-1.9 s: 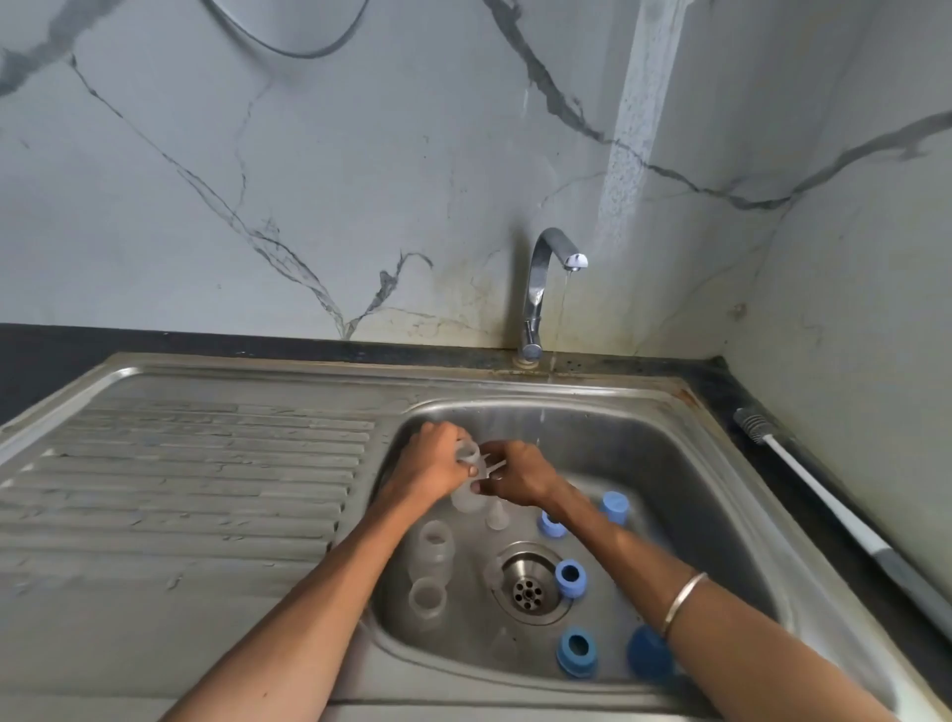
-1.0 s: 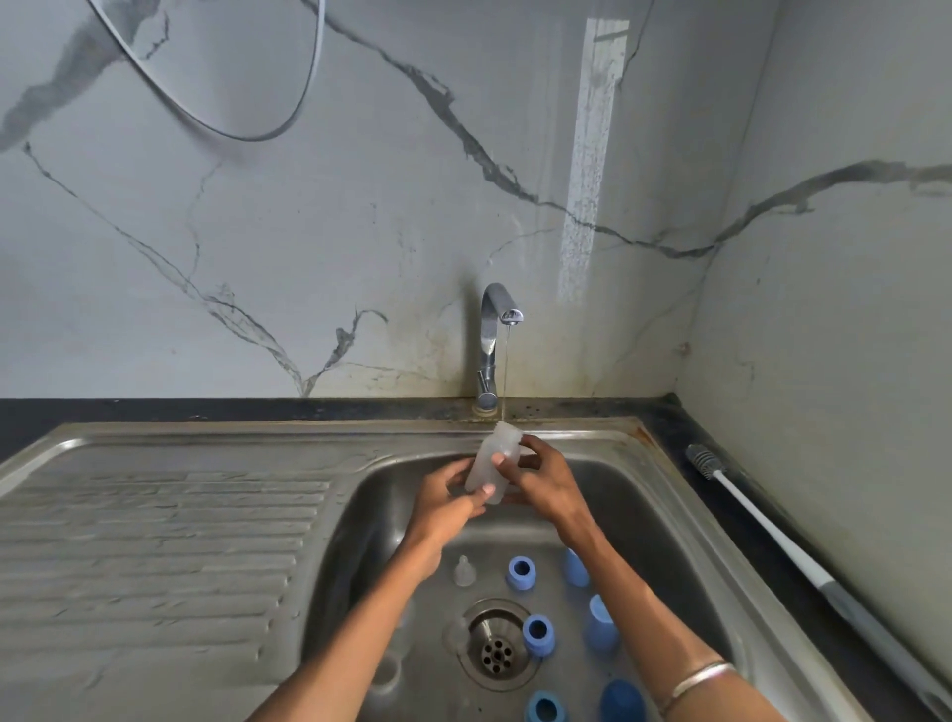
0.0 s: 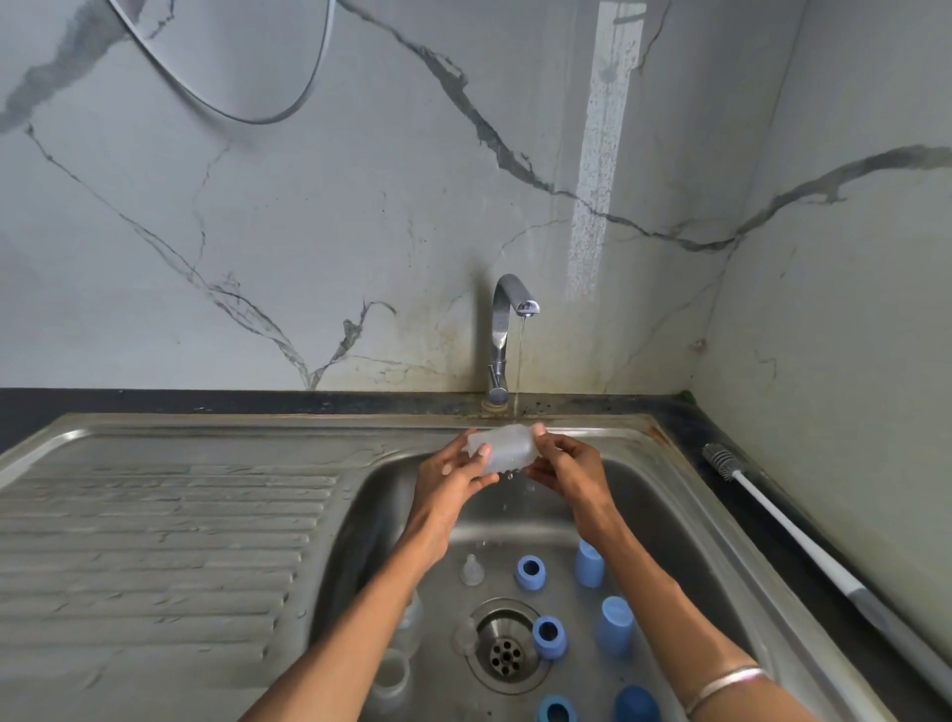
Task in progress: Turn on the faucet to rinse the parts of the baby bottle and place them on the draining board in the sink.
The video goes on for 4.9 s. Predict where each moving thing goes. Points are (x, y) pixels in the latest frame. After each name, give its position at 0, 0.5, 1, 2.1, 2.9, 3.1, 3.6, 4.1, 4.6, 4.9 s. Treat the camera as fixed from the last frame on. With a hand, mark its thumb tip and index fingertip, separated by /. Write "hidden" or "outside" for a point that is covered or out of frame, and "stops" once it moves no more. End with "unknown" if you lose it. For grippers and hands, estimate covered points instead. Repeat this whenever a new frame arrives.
left hand: (488, 454)/(479, 434) (491, 457)/(469, 438) (512, 478)/(491, 447) (484, 452)/(469, 431) (512, 455)/(499, 424) (517, 473)/(508, 426) (482, 443)/(488, 452) (462, 443)/(460, 428) (489, 452)/(478, 418) (491, 447)/(483, 418)
right hand: (536, 427)/(529, 439) (504, 498)/(503, 472) (515, 481)/(510, 448) (516, 461)/(528, 450) (511, 480)/(517, 447) (528, 451)/(516, 451) (523, 455)/(522, 441) (516, 466)/(513, 434) (530, 466)/(532, 440) (534, 469)/(537, 445)

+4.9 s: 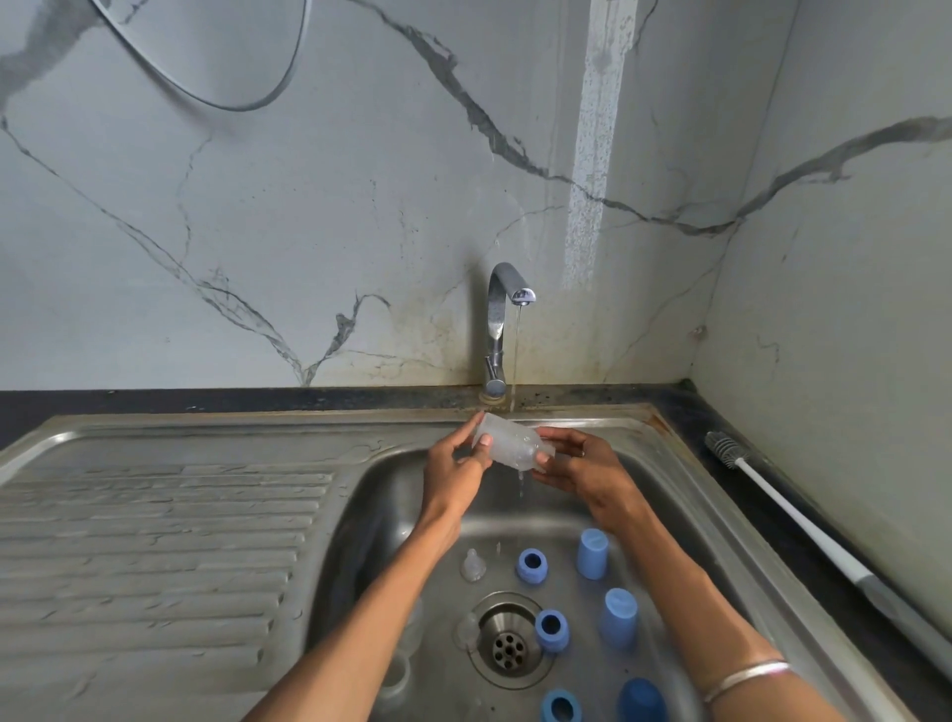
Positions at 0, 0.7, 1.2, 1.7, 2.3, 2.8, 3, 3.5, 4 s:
left hand: (489, 440)/(481, 410) (501, 448)/(483, 414) (513, 459)/(513, 425) (496, 446)/(515, 461) (499, 448)/(482, 426) (499, 445)/(500, 435) (496, 439)/(504, 444) (496, 454)/(508, 459) (476, 435)/(481, 439)
right hand: (533, 461)/(536, 437) (513, 480)/(519, 449) (503, 466)/(521, 436) (506, 440)/(522, 421) (507, 484)/(523, 457) (499, 468)/(523, 426) (500, 464)/(525, 422) (502, 450)/(525, 425) (527, 423)/(531, 420)

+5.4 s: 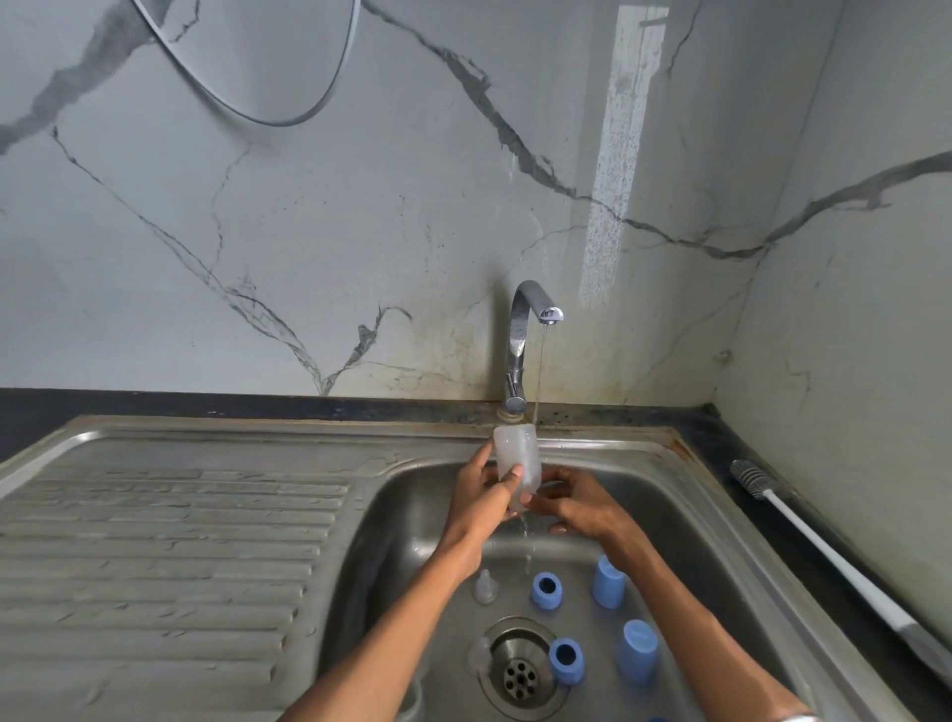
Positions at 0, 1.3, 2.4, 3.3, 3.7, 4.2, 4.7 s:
translucent baby bottle: (518, 462) (530, 465) (510, 466) (521, 464) (490, 464) (201, 426) (57, 443)
left hand: (521, 469)/(504, 432) (525, 476)/(517, 436) (523, 460)/(500, 426) (514, 478)/(504, 449) (499, 455)/(492, 441) (215, 417)/(190, 411) (72, 433)/(47, 426)
right hand: (517, 499)/(524, 480) (517, 504)/(538, 461) (522, 497)/(528, 472) (532, 471)/(539, 446) (495, 485)/(505, 481) (460, 538)/(458, 519) (432, 531)/(429, 520)

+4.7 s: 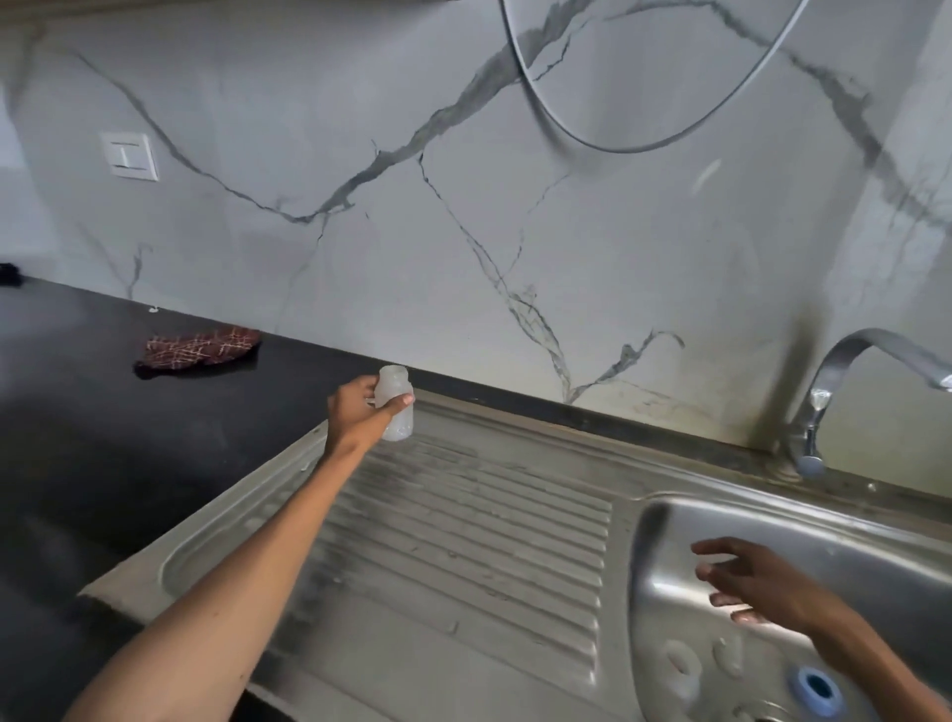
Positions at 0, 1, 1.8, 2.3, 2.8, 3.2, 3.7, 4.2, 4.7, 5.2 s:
clear silicone bottle nipple: (729, 652) (729, 652) (729, 652) (772, 626) (819, 598) (825, 550) (825, 533) (843, 530) (828, 525) (835, 541)
left hand: (410, 398)/(392, 388) (373, 423)/(350, 413) (782, 623)/(801, 621) (741, 642)/(752, 634) (814, 585)/(823, 583) (829, 547)/(835, 546) (823, 532)/(844, 546) (859, 552)/(853, 533) (845, 535)/(847, 530) (864, 560)/(864, 553)
right hand: (705, 576)/(696, 563) (561, 488)/(565, 459) (857, 667)/(847, 639) (844, 663)/(823, 636) (855, 620)/(842, 587) (858, 553)/(853, 548) (853, 554)/(854, 522) (853, 544)/(881, 523) (861, 548)/(857, 532) (871, 545)/(861, 552)

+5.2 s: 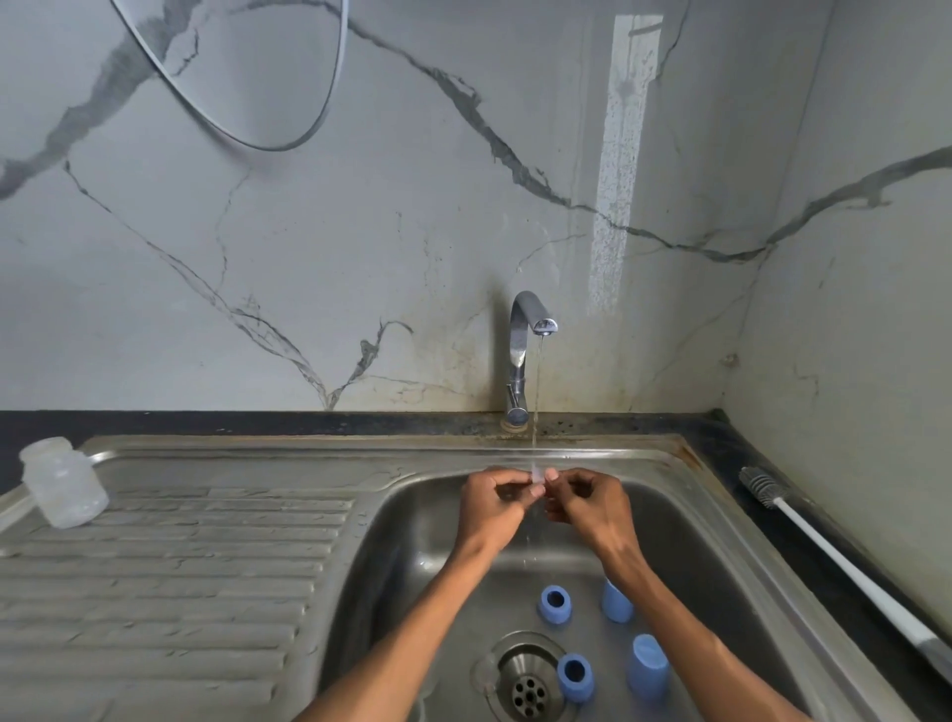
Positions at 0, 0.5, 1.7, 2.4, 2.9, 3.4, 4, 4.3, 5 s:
clear silicone bottle nipple: (537, 476) (535, 473) (531, 468) (529, 482) (507, 498) (284, 494) (153, 508) stops
left hand: (544, 487)/(544, 481) (539, 480)/(519, 463) (519, 452)/(540, 478) (534, 496)/(535, 482) (496, 509)/(512, 510) (193, 507)/(198, 523) (35, 539)/(48, 549) (68, 538)/(69, 557) (440, 524)/(444, 511)
right hand: (547, 473)/(546, 480) (546, 478)/(545, 467) (533, 481)/(531, 462) (536, 490)/(537, 471) (507, 494)/(514, 485) (277, 486)/(284, 484) (144, 502)/(146, 499) (151, 502)/(159, 488) (501, 550)/(484, 548)

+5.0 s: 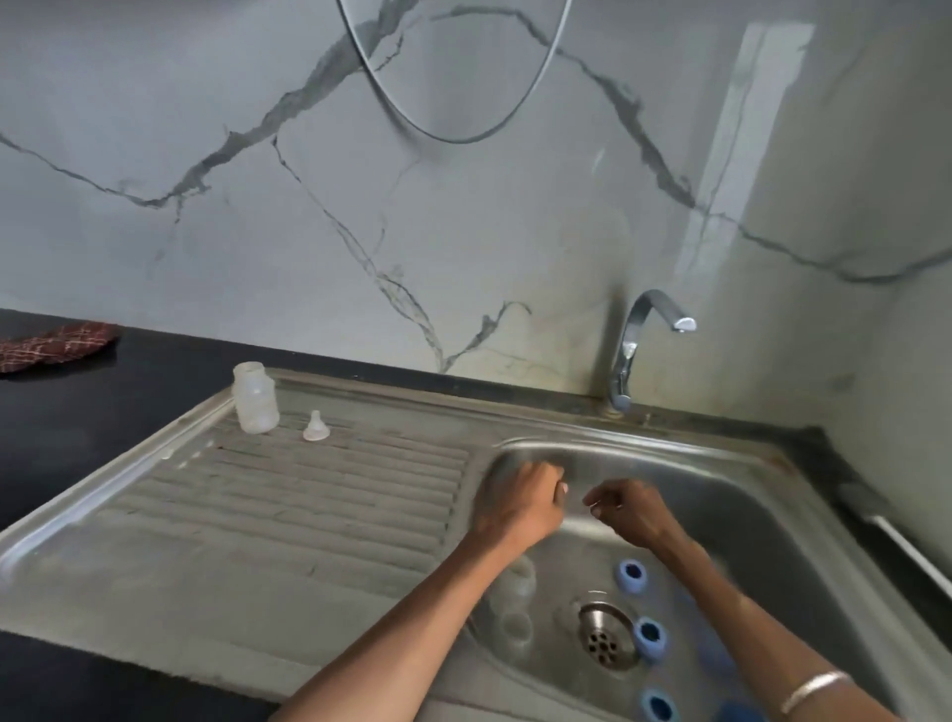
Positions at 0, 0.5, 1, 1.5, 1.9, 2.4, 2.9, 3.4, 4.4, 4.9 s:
blue bottle collar ring: (632, 575) (632, 573) (624, 524) (629, 466) (620, 456) (637, 457) (635, 462) (644, 459) (638, 457) (649, 462)
left hand: (562, 482)/(561, 473) (598, 531)/(594, 525) (596, 518)/(595, 500) (607, 480)/(617, 455) (617, 474)/(619, 444) (625, 481)/(644, 454) (630, 472)/(638, 455) (626, 478)/(641, 455) (620, 473)/(618, 440) (637, 487)/(656, 454)
right hand: (603, 516)/(589, 511) (635, 581)/(632, 553) (624, 530)/(628, 512) (626, 466)/(636, 456) (618, 455)/(622, 456) (639, 450)/(627, 459) (642, 451)/(633, 452) (647, 449)/(637, 448) (628, 472)/(634, 449) (626, 466)/(643, 449)

